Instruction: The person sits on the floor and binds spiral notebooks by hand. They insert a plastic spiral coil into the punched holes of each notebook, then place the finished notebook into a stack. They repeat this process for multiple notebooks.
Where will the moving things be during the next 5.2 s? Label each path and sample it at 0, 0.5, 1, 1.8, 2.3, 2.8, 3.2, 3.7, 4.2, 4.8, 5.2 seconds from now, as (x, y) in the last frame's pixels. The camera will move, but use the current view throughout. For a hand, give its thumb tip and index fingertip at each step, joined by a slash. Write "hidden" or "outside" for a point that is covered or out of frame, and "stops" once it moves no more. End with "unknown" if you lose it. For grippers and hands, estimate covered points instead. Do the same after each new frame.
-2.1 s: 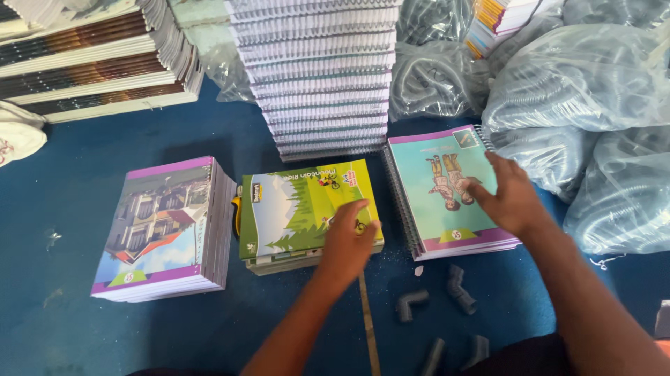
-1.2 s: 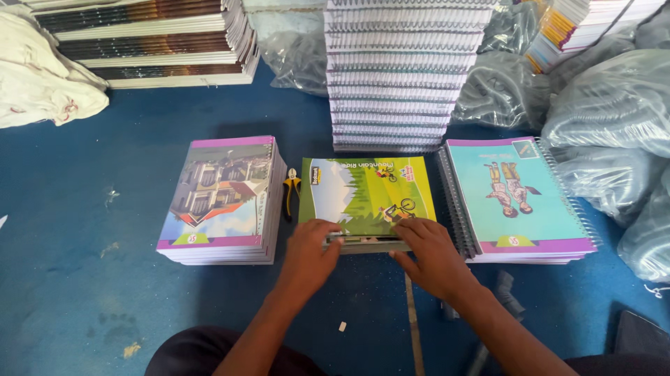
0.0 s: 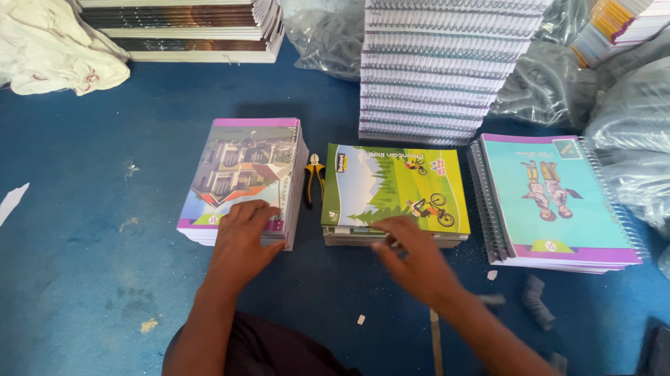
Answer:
left hand: (282, 247)/(276, 211) (277, 240)/(271, 209) (277, 240)/(271, 211) (276, 239)/(270, 211) (271, 228)/(266, 207) (266, 224)/(263, 204) (267, 223)/(261, 203) (254, 207)/(252, 195) (258, 221)/(253, 199) (259, 221)/(257, 200) (266, 229)/(260, 204)
right hand: (375, 249)/(371, 229) (303, 253)/(294, 227) (295, 255)/(284, 226) (293, 255)/(281, 225) (294, 243)/(288, 223) (286, 213)/(281, 226) (287, 210)/(279, 220) (267, 212)/(279, 203) (267, 214)/(273, 210) (279, 205)/(283, 205) (272, 205)/(285, 225)

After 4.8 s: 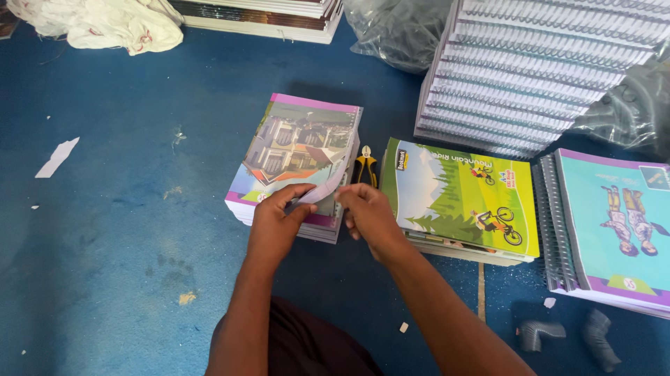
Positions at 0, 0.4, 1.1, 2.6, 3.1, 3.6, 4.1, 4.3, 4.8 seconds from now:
purple notebook with house cover: (299, 147) (299, 150) (301, 150) (309, 140) (432, 213) (489, 193) (519, 167) stops
left hand: (315, 209)/(314, 187) (321, 218)/(319, 191) (291, 194)/(312, 203) (281, 188)/(284, 174) (356, 229)/(366, 216) (418, 205)/(417, 194) (436, 177)/(435, 162) (436, 177)/(432, 157) (449, 157)/(436, 141)
right hand: (337, 195)/(338, 195) (331, 193)/(341, 216) (334, 190)/(344, 208) (430, 149)/(400, 174) (516, 186)/(491, 198) (575, 210)/(561, 189) (579, 205)/(590, 178) (577, 206)/(588, 179) (587, 195)/(588, 174)

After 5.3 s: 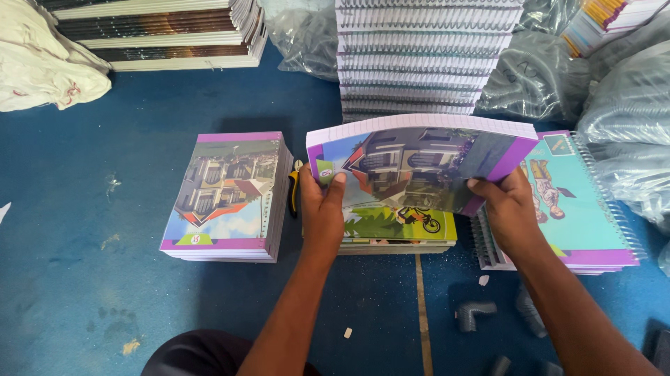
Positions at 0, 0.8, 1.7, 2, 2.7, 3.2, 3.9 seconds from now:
purple notebook with house cover: (417, 165) (407, 166) (417, 150) (421, 110) (436, 141) (430, 138) (404, 144)
left hand: (342, 174)/(333, 163) (337, 179)/(332, 169) (312, 187)/(287, 174) (338, 156)/(348, 140) (369, 162)/(367, 144) (366, 156)/(361, 137) (365, 184)/(362, 173)
right hand: (473, 182)/(475, 162) (520, 147)/(544, 75) (430, 127)/(420, 98) (480, 104)/(464, 82) (468, 159)/(469, 136) (463, 159)/(463, 140) (443, 129)/(431, 104)

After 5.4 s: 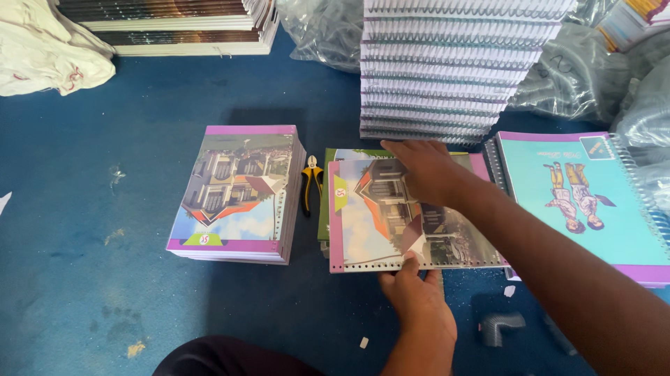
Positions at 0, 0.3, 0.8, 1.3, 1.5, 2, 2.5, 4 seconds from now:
left hand: (406, 252)/(393, 249) (412, 256)/(402, 251) (401, 257)/(392, 250) (404, 256)/(398, 251) (401, 254)/(397, 250) (401, 254)/(398, 250) (403, 255)/(396, 250) (405, 323)/(416, 306)
right hand: (411, 179)/(384, 142) (430, 154)/(434, 109) (510, 235)/(500, 213) (492, 250)/(486, 228) (490, 250)/(483, 228) (489, 251)/(483, 228) (490, 251)/(484, 228) (525, 375)/(540, 374)

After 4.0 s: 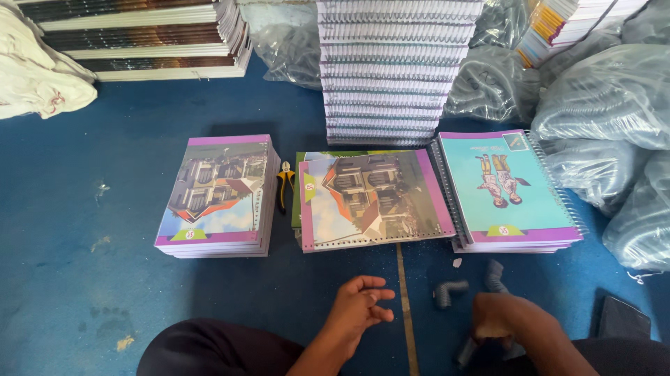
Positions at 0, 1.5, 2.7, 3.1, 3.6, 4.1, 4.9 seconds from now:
gray plastic spiral coil: (468, 348) (387, 267) (305, 260) (373, 273) (374, 273) (374, 269) (386, 258)
left hand: (373, 299)/(382, 285) (371, 285)/(387, 273) (269, 243)/(277, 253) (369, 257)/(383, 268) (371, 254)/(385, 271) (375, 256)/(389, 262) (376, 267)/(373, 264)
right hand: (479, 342)/(493, 341) (475, 234)/(470, 246) (501, 215)/(497, 218) (420, 227)/(424, 240) (389, 270)/(382, 261) (389, 274)/(387, 257) (438, 229)/(435, 233)

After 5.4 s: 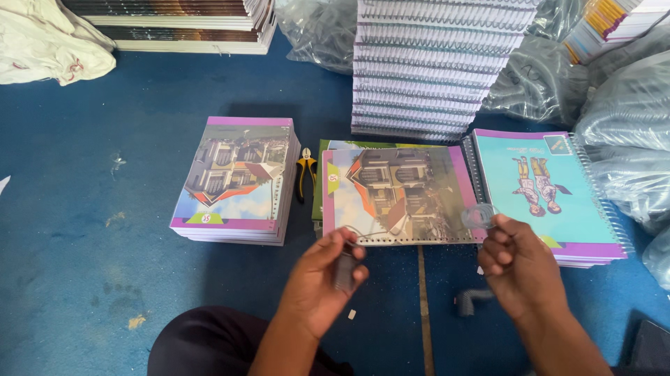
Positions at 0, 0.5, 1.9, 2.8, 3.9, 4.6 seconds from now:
gray plastic spiral coil: (393, 238) (379, 223) (415, 256) (438, 258) (429, 231) (418, 253)
left hand: (338, 233)/(348, 238) (269, 223)/(273, 221) (402, 262)/(409, 262) (406, 277)/(410, 280) (334, 230)/(337, 231) (409, 269)/(405, 260)
right hand: (502, 217)/(506, 230) (530, 219)/(531, 225) (413, 276)/(412, 256) (496, 226)/(491, 227) (525, 210)/(526, 220) (452, 245)/(451, 239)

